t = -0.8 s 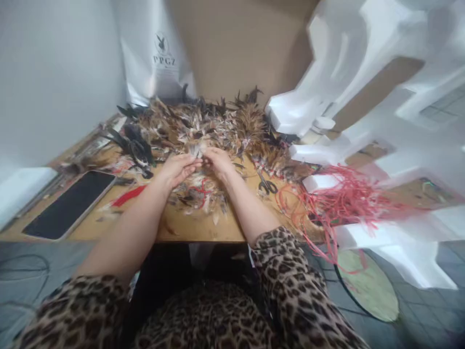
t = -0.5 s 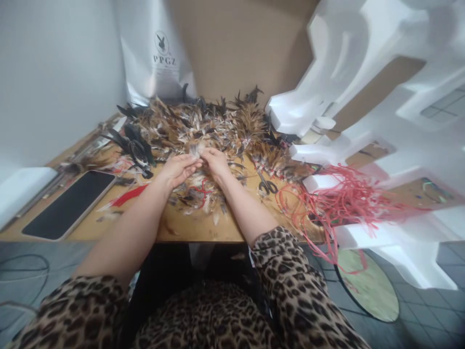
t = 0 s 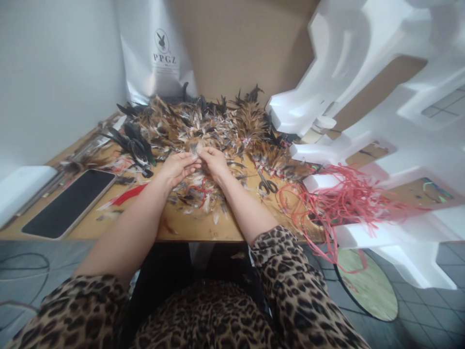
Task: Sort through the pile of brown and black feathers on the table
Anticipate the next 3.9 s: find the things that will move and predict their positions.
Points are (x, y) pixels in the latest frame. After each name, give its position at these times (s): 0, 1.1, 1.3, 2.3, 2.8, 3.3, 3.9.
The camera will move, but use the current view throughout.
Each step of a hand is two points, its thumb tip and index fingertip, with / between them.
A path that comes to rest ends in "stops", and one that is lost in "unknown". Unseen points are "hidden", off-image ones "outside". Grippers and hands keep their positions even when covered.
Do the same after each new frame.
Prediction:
small bunch of brown and white feathers: (196, 148) (193, 149) (192, 149) (182, 143) (182, 143) (183, 144) (186, 145)
left hand: (197, 158)/(197, 157) (196, 159)/(195, 156) (195, 158)/(194, 156) (186, 153)/(182, 152) (185, 153)/(182, 152) (186, 154)/(183, 153) (189, 156)/(187, 155)
right hand: (197, 150)/(199, 153) (195, 161)/(195, 160) (196, 161)/(196, 158) (208, 158)/(207, 160) (205, 160)/(207, 156) (205, 160)/(205, 162) (212, 149)/(212, 150)

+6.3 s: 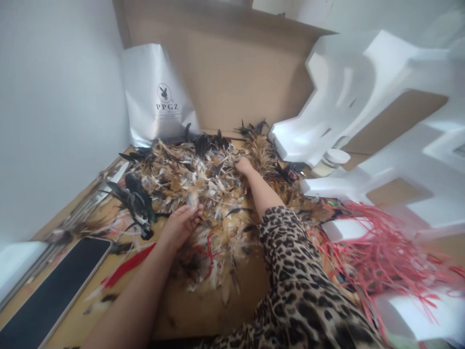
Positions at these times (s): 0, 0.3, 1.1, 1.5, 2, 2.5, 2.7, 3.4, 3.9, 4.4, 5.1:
small bunch of brown and white feathers: (193, 198) (191, 198) (186, 196) (188, 198) (198, 202) (197, 203) (197, 203) (203, 208) (204, 206) (205, 206) (194, 203)
left hand: (197, 210)/(195, 208) (196, 209)/(194, 206) (191, 206)/(190, 203) (192, 209)/(190, 208) (201, 214)/(201, 212) (200, 214)/(201, 211) (201, 215)/(200, 212) (204, 219)/(205, 218) (205, 218)/(203, 215) (207, 220)/(207, 218) (198, 212)/(197, 212)
right hand: (237, 167)/(232, 165) (224, 185)/(217, 186) (231, 194)/(229, 192) (223, 205)/(223, 204) (223, 205)/(223, 205) (220, 216)/(220, 214) (220, 212)/(217, 210) (211, 220)/(207, 217) (211, 214)/(213, 215) (208, 217)/(211, 215) (199, 237)/(198, 234)

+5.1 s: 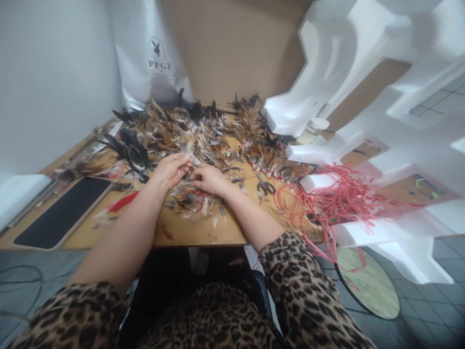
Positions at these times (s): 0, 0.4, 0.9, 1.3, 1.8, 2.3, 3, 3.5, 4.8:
small bunch of brown and white feathers: (188, 149) (187, 148) (194, 152) (197, 155) (199, 156) (179, 143) (180, 145) (180, 145) (195, 153)
left hand: (191, 158)/(190, 158) (190, 158)/(190, 158) (197, 162)/(196, 162) (198, 164)/(196, 164) (201, 167)/(200, 168) (184, 152)/(185, 154) (185, 155)/(185, 155) (184, 154)/(184, 155) (196, 163)/(198, 163)
right hand: (193, 181)/(192, 180) (202, 165)/(204, 167) (202, 168)/(204, 169) (200, 165)/(203, 168) (202, 165)/(203, 164) (206, 162)/(206, 163) (218, 150)/(221, 153) (209, 164)/(209, 165) (200, 157)/(203, 159)

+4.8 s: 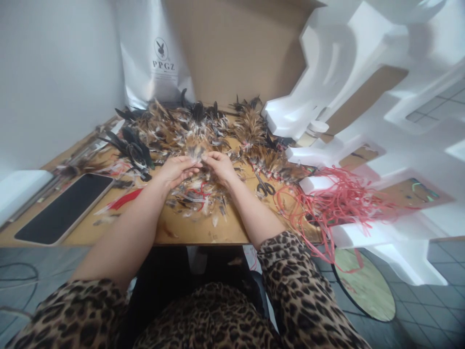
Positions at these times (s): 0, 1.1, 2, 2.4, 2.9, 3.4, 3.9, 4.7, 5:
small bunch of brown and white feathers: (196, 152) (194, 152) (180, 142) (180, 144) (180, 143) (189, 146) (189, 147) (179, 143) (179, 142)
left hand: (197, 162)/(199, 162) (197, 163)/(198, 162) (185, 152)/(186, 152) (186, 152)/(186, 152) (187, 152)/(186, 153) (193, 158)/(194, 157) (192, 158)/(192, 159) (183, 152)/(183, 153) (183, 151)/(183, 152)
right hand: (202, 156)/(205, 159) (222, 142)/(215, 146) (216, 168)/(219, 177) (203, 166)/(204, 167) (197, 152)/(201, 157) (191, 151)/(199, 155) (194, 150)/(198, 154) (203, 161)/(202, 163) (203, 151)/(204, 153)

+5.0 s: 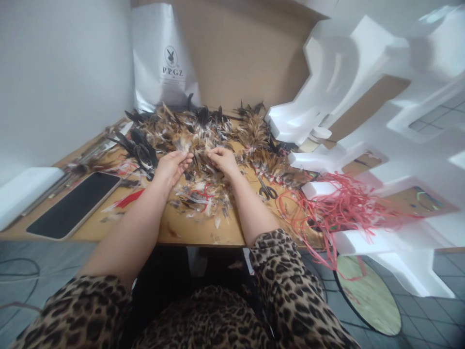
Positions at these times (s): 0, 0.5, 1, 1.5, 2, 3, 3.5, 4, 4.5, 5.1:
small bunch of brown and white feathers: (185, 144) (187, 145) (190, 146) (174, 139) (189, 144) (197, 148) (190, 147) (190, 147) (192, 147) (196, 147)
left hand: (189, 153)/(188, 154) (191, 155)/(190, 155) (192, 154)/(191, 154) (180, 147)/(178, 148) (193, 154)/(193, 153) (200, 162)/(200, 163) (193, 160)/(192, 157) (193, 160)/(192, 158) (194, 159)/(193, 157) (198, 160)/(197, 160)
right hand: (208, 154)/(209, 156) (210, 154)/(212, 154) (208, 156)/(211, 158) (205, 156)/(206, 160) (199, 152)/(205, 157) (200, 155)/(205, 159) (194, 163)/(190, 160) (194, 163)/(191, 160) (197, 156)/(199, 160) (199, 156)/(203, 162)

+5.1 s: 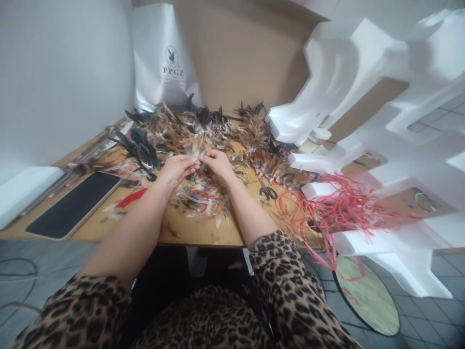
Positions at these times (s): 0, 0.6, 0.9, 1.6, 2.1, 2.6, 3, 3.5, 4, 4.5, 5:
small bunch of brown and white feathers: (197, 147) (192, 146) (190, 146) (195, 149) (197, 149) (197, 149) (177, 139) (185, 141) (176, 137) (196, 149) (197, 149)
left hand: (198, 160)/(197, 160) (196, 158)/(194, 160) (193, 156)/(192, 157) (197, 161)/(198, 160) (198, 161)/(198, 161) (201, 162)/(199, 163) (184, 150)/(184, 152) (189, 152)/(188, 153) (185, 148)/(184, 148) (196, 160)/(197, 159) (198, 162)/(199, 161)
right hand: (200, 156)/(204, 162) (205, 159)/(204, 159) (206, 165)/(203, 165) (201, 156)/(204, 158) (199, 157)/(201, 158) (198, 155)/(203, 159) (203, 156)/(203, 157) (199, 166)/(198, 160) (205, 155)/(206, 160) (207, 148)/(212, 154) (207, 148)/(212, 154)

